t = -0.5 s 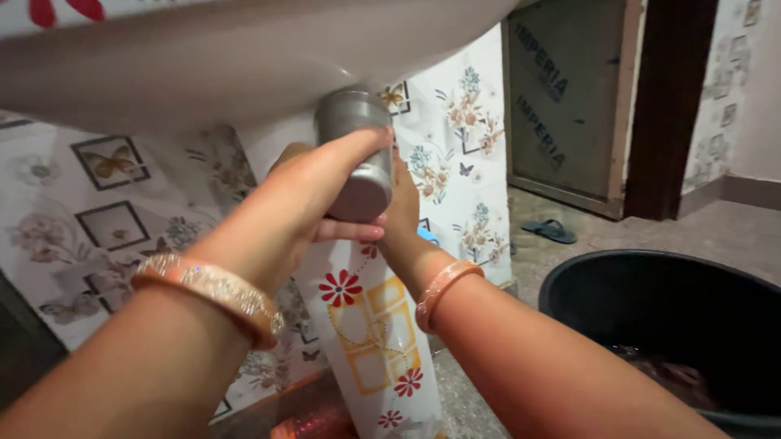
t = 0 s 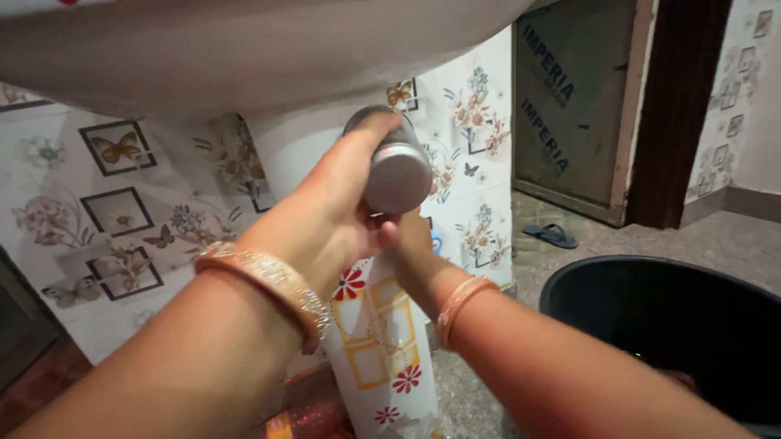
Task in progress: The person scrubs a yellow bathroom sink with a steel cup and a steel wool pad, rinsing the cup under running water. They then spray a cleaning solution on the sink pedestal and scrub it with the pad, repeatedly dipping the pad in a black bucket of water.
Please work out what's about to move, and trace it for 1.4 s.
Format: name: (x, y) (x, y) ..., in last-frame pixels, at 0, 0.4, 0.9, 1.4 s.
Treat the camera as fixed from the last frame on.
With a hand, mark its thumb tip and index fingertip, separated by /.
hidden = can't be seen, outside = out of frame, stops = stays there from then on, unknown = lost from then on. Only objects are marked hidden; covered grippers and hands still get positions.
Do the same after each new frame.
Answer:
steel cup: (390, 161) (360, 189) (300, 264) (265, 241)
left hand: (396, 110)/(405, 157) (386, 197)/(367, 201) (322, 263)/(306, 285) (282, 248)/(265, 245)
right hand: (395, 199)/(382, 213) (422, 214)/(402, 228) (407, 171)/(420, 155) (338, 311)/(329, 289)

